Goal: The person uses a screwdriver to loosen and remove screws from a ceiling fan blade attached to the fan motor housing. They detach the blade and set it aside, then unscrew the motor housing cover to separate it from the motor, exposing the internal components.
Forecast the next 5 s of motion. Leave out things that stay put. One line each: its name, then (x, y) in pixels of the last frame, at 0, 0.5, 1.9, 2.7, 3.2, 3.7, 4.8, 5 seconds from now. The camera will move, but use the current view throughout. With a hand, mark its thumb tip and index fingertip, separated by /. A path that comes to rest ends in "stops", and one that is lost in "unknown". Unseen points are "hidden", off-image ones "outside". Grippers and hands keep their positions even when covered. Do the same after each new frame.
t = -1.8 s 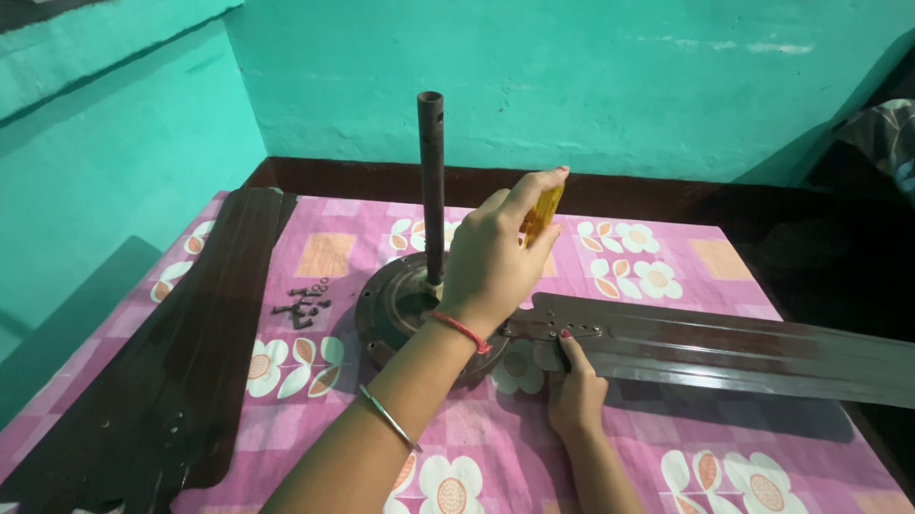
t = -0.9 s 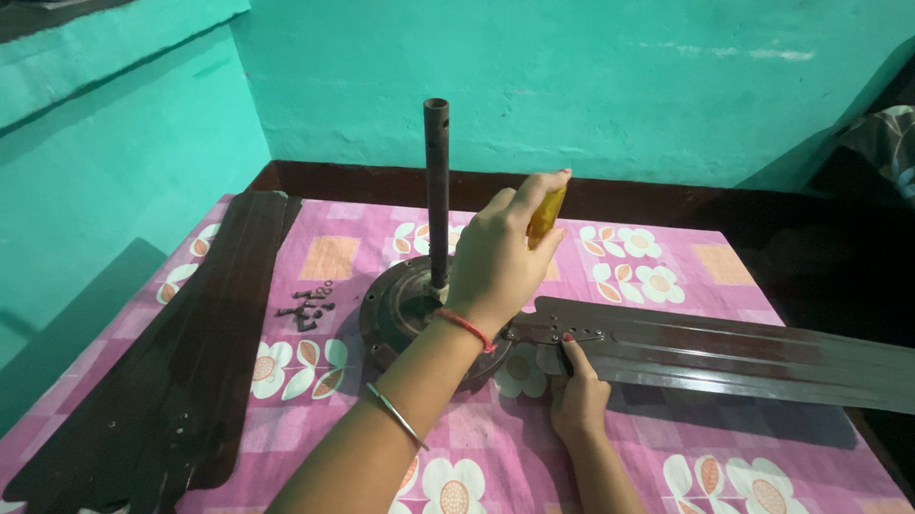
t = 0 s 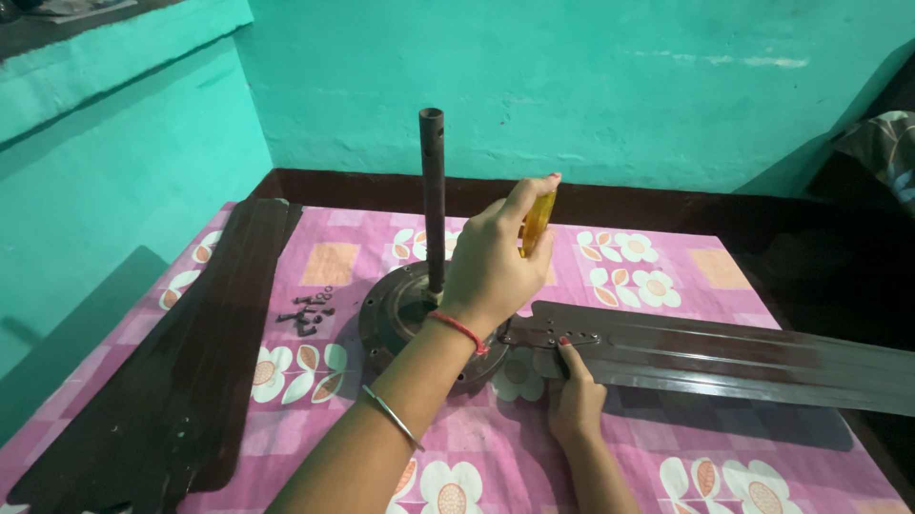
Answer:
right hand: (567, 352)/(564, 341) (555, 368)/(558, 337) (569, 346)/(561, 338) (568, 347)/(563, 341) (552, 363)/(555, 338) (562, 354)/(560, 337) (570, 348)/(562, 339) (569, 348)/(564, 341)

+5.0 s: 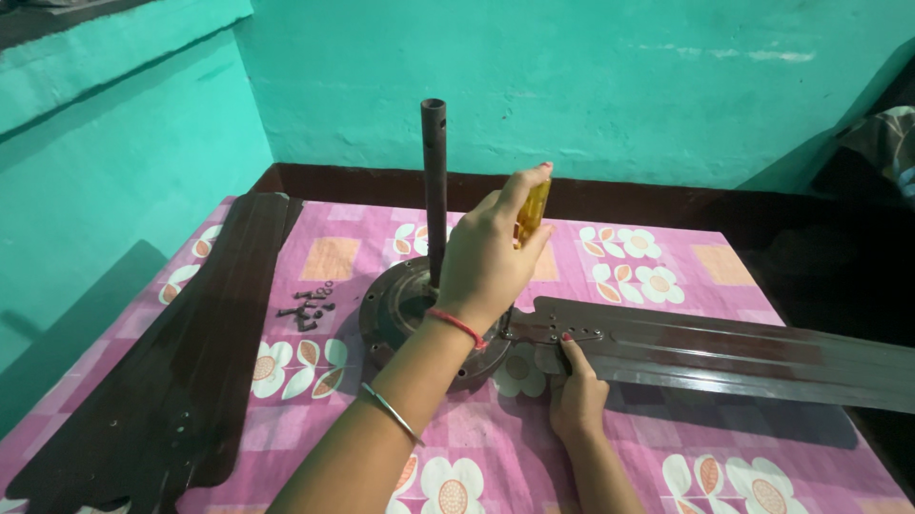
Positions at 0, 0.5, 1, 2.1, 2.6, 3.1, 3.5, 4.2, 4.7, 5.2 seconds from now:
left hand: (549, 227)/(545, 171) (550, 222)/(549, 165) (564, 225)/(565, 169) (559, 218)/(561, 162) (562, 216)/(559, 165) (557, 220)/(553, 168) (557, 220)/(556, 169) (561, 225)/(559, 170) (554, 224)/(553, 169) (558, 220)/(556, 161)
right hand: (570, 344)/(565, 337) (571, 346)/(564, 339) (570, 346)/(564, 336) (571, 349)/(564, 341) (571, 345)/(565, 335) (569, 347)/(563, 336) (563, 352)/(561, 336) (556, 361)/(560, 333) (571, 343)/(565, 335) (571, 345)/(563, 334)

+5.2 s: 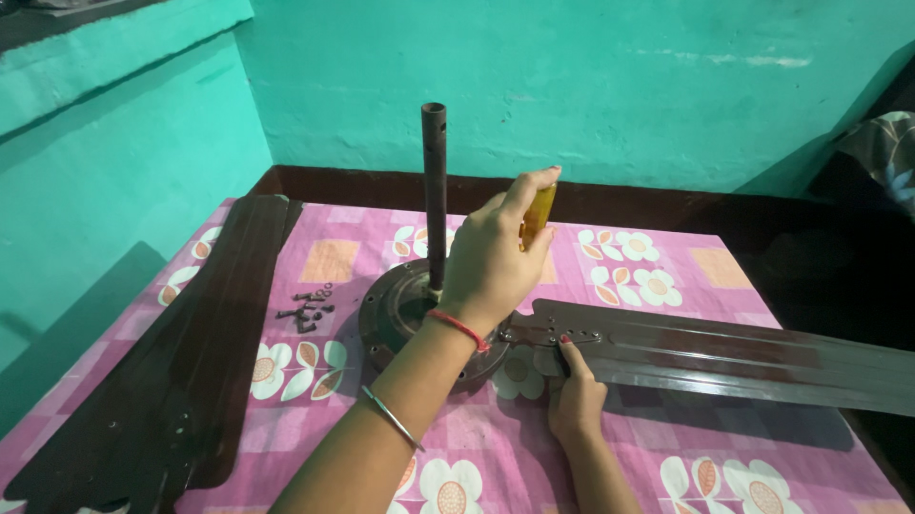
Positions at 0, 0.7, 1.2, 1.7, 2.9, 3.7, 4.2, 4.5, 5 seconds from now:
left hand: (557, 224)/(556, 167) (559, 224)/(568, 164) (560, 232)/(561, 175) (564, 232)/(576, 165) (564, 234)/(569, 172) (554, 228)/(565, 164) (561, 239)/(558, 170) (562, 239)/(559, 173) (538, 233)/(557, 168)
right hand: (570, 349)/(561, 338) (568, 356)/(564, 341) (569, 349)/(564, 339) (570, 350)/(565, 339) (568, 350)/(564, 340) (570, 351)/(563, 343) (569, 348)/(563, 339) (554, 361)/(560, 334) (620, 378)/(713, 410)

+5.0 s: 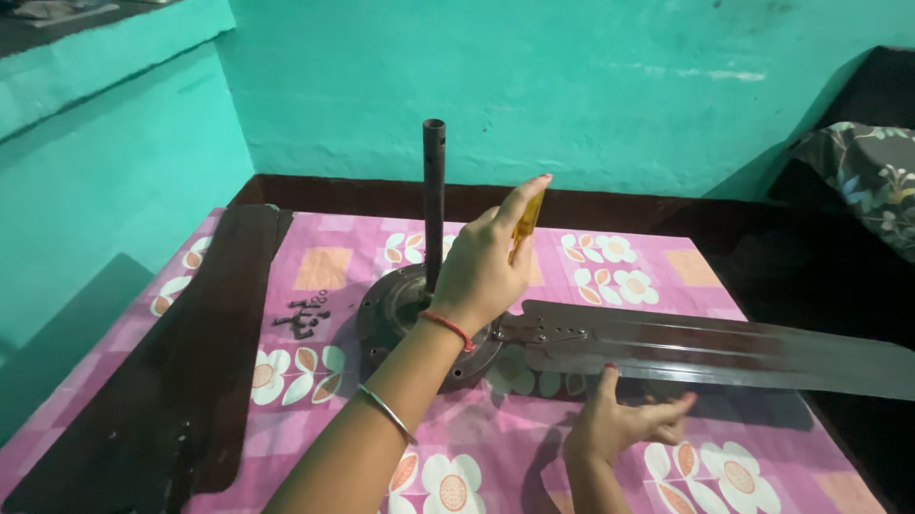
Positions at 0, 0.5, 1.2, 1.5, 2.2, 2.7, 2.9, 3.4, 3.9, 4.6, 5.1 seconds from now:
yellow-handled screwdriver: (520, 236) (515, 237) (516, 243) (519, 251) (410, 251) (249, 282) (237, 316) (225, 322) (229, 325) (290, 252) (489, 229)
small dark screw: (497, 336) (498, 339) (496, 339) (492, 337) (487, 324) (329, 309) (288, 306) (285, 300) (297, 308) hidden hidden
left hand: (527, 234)/(544, 174) (531, 234)/(537, 171) (537, 240)/(537, 181) (543, 252)/(546, 195) (424, 231)/(378, 179) (242, 259)/(188, 241) (222, 293)/(184, 284) (221, 303)/(185, 298) (221, 304)/(182, 296) (281, 218)/(218, 172) (512, 218)/(483, 153)
right hand: (605, 369)/(691, 394) (499, 343)/(502, 326) (498, 341)/(501, 329) (496, 342)/(498, 329) (493, 330)/(493, 314) (348, 316)/(347, 300) (302, 312)/(299, 298) (296, 301)/(299, 295) (304, 298)/(304, 299) (447, 350)/(440, 334) (519, 351)/(533, 313)

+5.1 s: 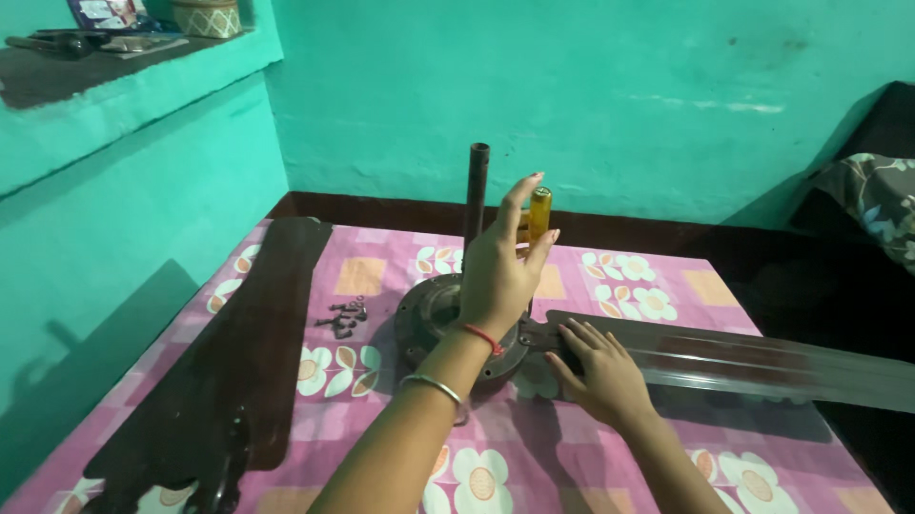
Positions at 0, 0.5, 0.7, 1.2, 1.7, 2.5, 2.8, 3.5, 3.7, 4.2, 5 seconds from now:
yellow-handled screwdriver: (536, 243) (544, 258) (541, 252) (546, 249) (547, 249) (557, 248) (547, 247) (536, 252) (539, 254) (552, 242) (553, 248)
brown fan blade with bracket: (731, 363) (736, 367) (734, 372) (731, 374) (732, 374) (722, 392) (742, 385) (736, 376) (726, 372) (718, 361) (716, 360)
left hand: (556, 233)/(534, 177) (559, 250)/(558, 202) (555, 246)/(554, 196) (560, 245)/(559, 195) (559, 246)/(559, 196) (580, 247)/(585, 194) (562, 244)/(562, 185) (550, 247)/(544, 184) (549, 244)/(552, 184) (560, 243)/(569, 187) (572, 242)/(572, 193)
right hand: (552, 359)/(565, 325) (538, 355)/(546, 314) (540, 356)/(541, 316) (533, 352)/(536, 318) (535, 354)/(538, 318) (537, 353)/(540, 323) (548, 332)/(563, 309) (620, 358)/(615, 355) (608, 356)/(600, 347) (594, 357)/(594, 352) (590, 371)/(590, 353)

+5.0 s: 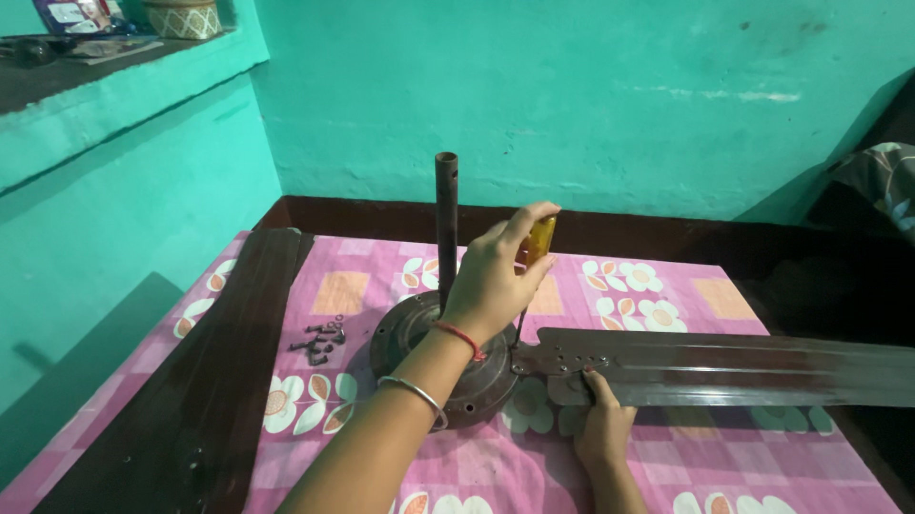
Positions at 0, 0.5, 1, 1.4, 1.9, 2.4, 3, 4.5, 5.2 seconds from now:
left hand: (555, 258)/(554, 203) (549, 249)/(559, 194) (553, 253)/(553, 199) (546, 247)/(549, 191) (556, 250)/(556, 198) (557, 247)/(556, 196) (554, 248)/(556, 192) (552, 247)/(555, 189) (560, 241)/(558, 185)

